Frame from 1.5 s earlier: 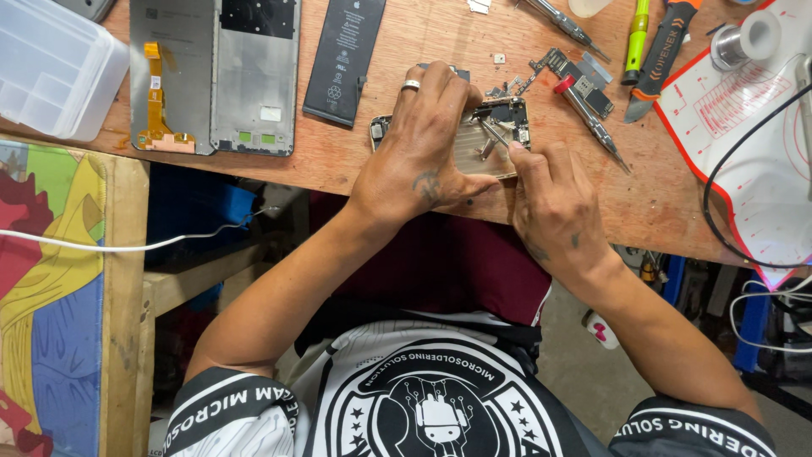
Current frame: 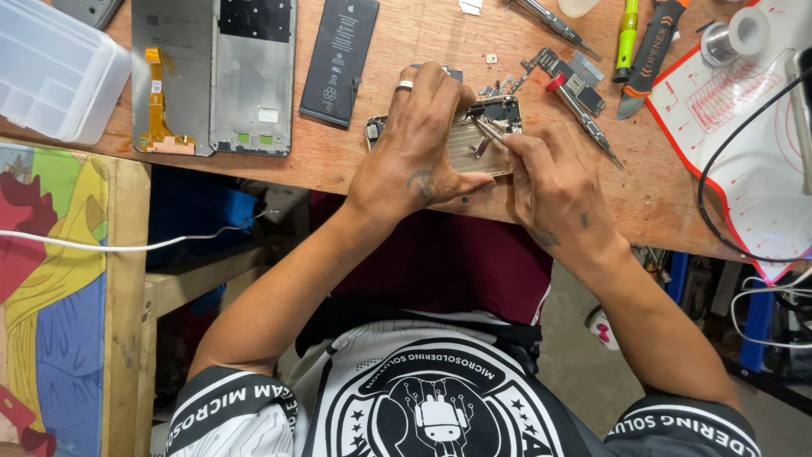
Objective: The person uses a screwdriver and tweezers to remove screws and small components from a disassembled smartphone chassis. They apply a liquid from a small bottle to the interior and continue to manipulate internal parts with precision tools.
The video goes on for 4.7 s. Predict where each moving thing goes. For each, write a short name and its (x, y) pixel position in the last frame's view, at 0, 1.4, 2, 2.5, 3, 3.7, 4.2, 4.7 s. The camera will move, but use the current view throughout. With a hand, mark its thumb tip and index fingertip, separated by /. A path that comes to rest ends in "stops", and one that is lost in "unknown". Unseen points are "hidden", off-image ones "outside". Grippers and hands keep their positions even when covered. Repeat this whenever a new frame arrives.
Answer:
metal tweezers: (494, 135) (603, 148) stops
left hand: (499, 198)/(466, 99) (500, 197)/(475, 82) (506, 195)/(471, 75) (506, 194)/(468, 79) (496, 193)/(471, 80) stops
right hand: (512, 155)/(510, 140) (509, 130)/(511, 107) (486, 116)/(489, 108) (485, 113)/(490, 106) (491, 121)/(482, 106) (481, 116)/(489, 105) (480, 108)/(494, 105) (494, 103)/(507, 108)

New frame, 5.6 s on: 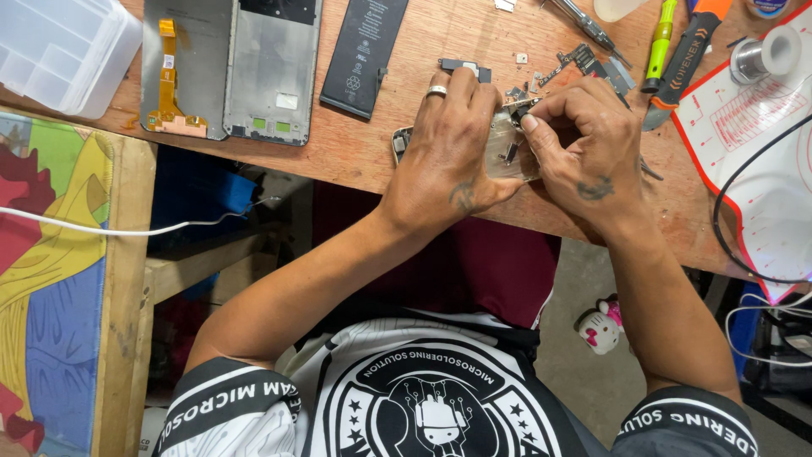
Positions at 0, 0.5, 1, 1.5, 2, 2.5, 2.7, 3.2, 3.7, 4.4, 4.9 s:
gold smartphone chassis: (495, 145) (502, 179) (513, 168) (512, 171) (509, 170) (518, 169) (518, 166) (525, 162) (524, 163) (523, 164) (533, 159)
small translucent squeeze bottle: (618, 8) (618, 8) (618, 8) (618, 8) (618, 8) (618, 8) (617, 34) (615, 97) (609, 93) (609, 93) hidden
left hand: (524, 186)/(493, 112) (493, 134)/(503, 98) (498, 139)/(495, 122) (476, 135)/(483, 127) (480, 123)/(483, 113) (487, 122)/(483, 125) (489, 116)/(482, 123) (487, 114)/(481, 122) (486, 113)/(483, 120) (489, 114)/(481, 120) (503, 140)/(490, 127)
right hand: (528, 119)/(539, 122) (524, 125)/(528, 123) (509, 183)/(526, 155) (514, 164)/(538, 140) (517, 146)/(527, 128) (636, 59)/(680, 43) (621, 33)/(637, 50) (626, 114)/(635, 87) (635, 111)/(615, 90) (638, 115)/(619, 87) (658, 22)/(656, 51)

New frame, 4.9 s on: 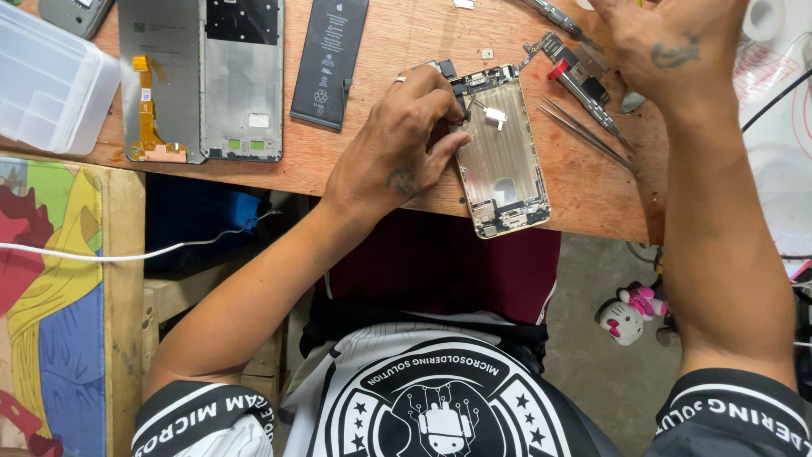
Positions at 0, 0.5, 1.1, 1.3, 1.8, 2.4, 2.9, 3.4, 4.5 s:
gold smartphone chassis: (499, 152) (494, 149) (483, 151) stops
left hand: (466, 137)/(452, 126) (448, 118)/(444, 114) (444, 113)/(437, 114) (447, 110)/(438, 111) (447, 102)/(436, 106) (458, 115)/(448, 115) (444, 103)/(441, 111) (444, 102)/(441, 108) (449, 106)/(449, 100)
right hand: outside/(620, 28) (551, 95)/(575, 77) (475, 176)/(482, 141) stops

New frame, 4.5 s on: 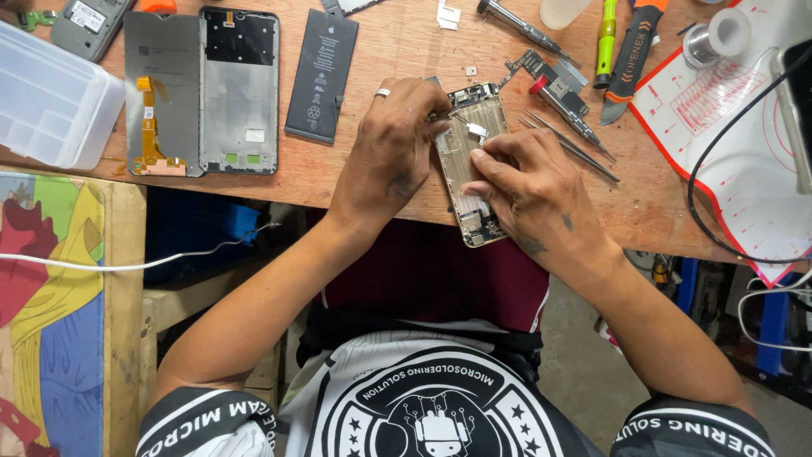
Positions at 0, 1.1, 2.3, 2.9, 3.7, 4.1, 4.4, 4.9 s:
left hand: (442, 120)/(442, 114) (430, 106)/(438, 108) (432, 98)/(436, 110) (434, 94)/(434, 106) (436, 119)/(432, 118) (441, 141)/(437, 133) (440, 146)/(436, 132) (438, 148)/(435, 141)
right hand: (467, 190)/(471, 155) (467, 189)/(471, 154) (466, 189)/(471, 157) (465, 191)/(469, 157) (471, 179)/(486, 151) (474, 153)/(486, 126) (477, 156)/(489, 131) (562, 169)/(583, 149)

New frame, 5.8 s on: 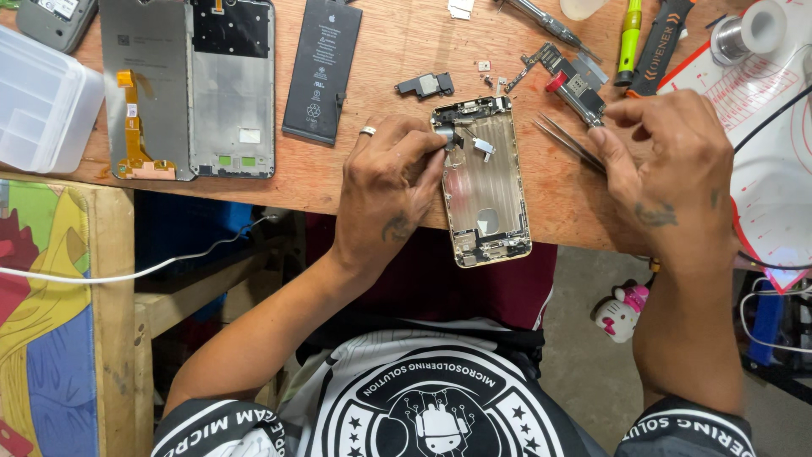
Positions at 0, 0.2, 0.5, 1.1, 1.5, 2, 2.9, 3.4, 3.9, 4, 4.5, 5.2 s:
red-capped screwdriver: (582, 109) (586, 112) (575, 100) (559, 102) (534, 50) (471, 68) (440, 82) (451, 89) (458, 67) (464, 67) (477, 50) (510, 64)
left hand: (443, 156)/(442, 142) (440, 155)/(440, 140) (437, 155)/(437, 139) (435, 151)/(440, 129) (443, 157)/(440, 135) (443, 158)/(438, 135) (438, 158)/(436, 135) (440, 158)/(437, 136) (442, 155)/(436, 135) (442, 156)/(436, 135) (440, 156)/(435, 133) (437, 152)/(424, 108)
right hand: (597, 134)/(615, 119) (603, 118)/(613, 101) (583, 91)/(604, 89) (558, 108)/(576, 90) (521, 79)/outside (451, 82)/(476, 13) (421, 114)/(417, 48) (435, 99)/(433, 40) (431, 102)/(456, 12) (434, 89)/(459, 5) (450, 76)/outside (505, 92)/(507, 63)

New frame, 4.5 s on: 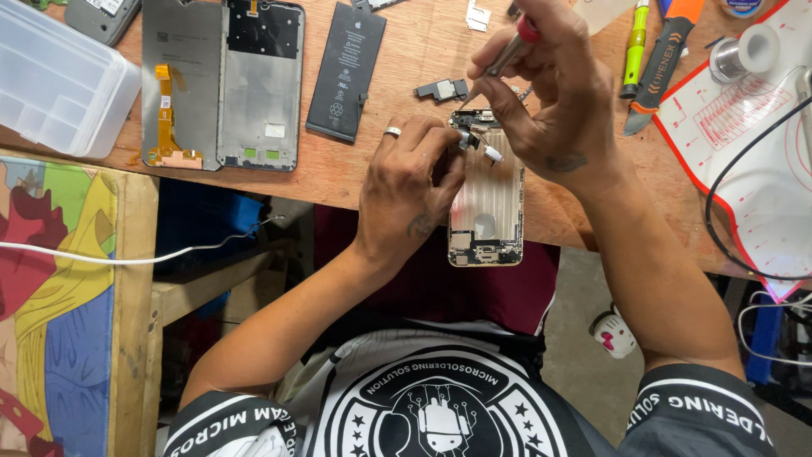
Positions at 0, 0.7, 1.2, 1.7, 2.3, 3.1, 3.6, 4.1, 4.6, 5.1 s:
red-capped screwdriver: (501, 60) (531, 74) (478, 130) (471, 121) (468, 121) (524, 129) (602, 103) (597, 84) (602, 72) (593, 89)
left hand: (460, 158)/(456, 136) (458, 155)/(448, 112) (462, 154)/(452, 106) (466, 157)/(454, 107) (461, 148)/(452, 100) (457, 133)/(455, 122) (450, 131)/(450, 128) (454, 130)/(457, 106) (456, 128)/(457, 111) (456, 129)/(457, 114)
right hand: (475, 83)/(518, 4) (527, 99)/(531, 72) (487, 142)/(481, 126) (494, 126)/(476, 112) (478, 125)/(468, 107) (532, 136)/(523, 127) (575, 101)/(596, 94) (568, 93)/(637, 33) (590, 64)/(633, 37) (571, 82)/(626, 51)

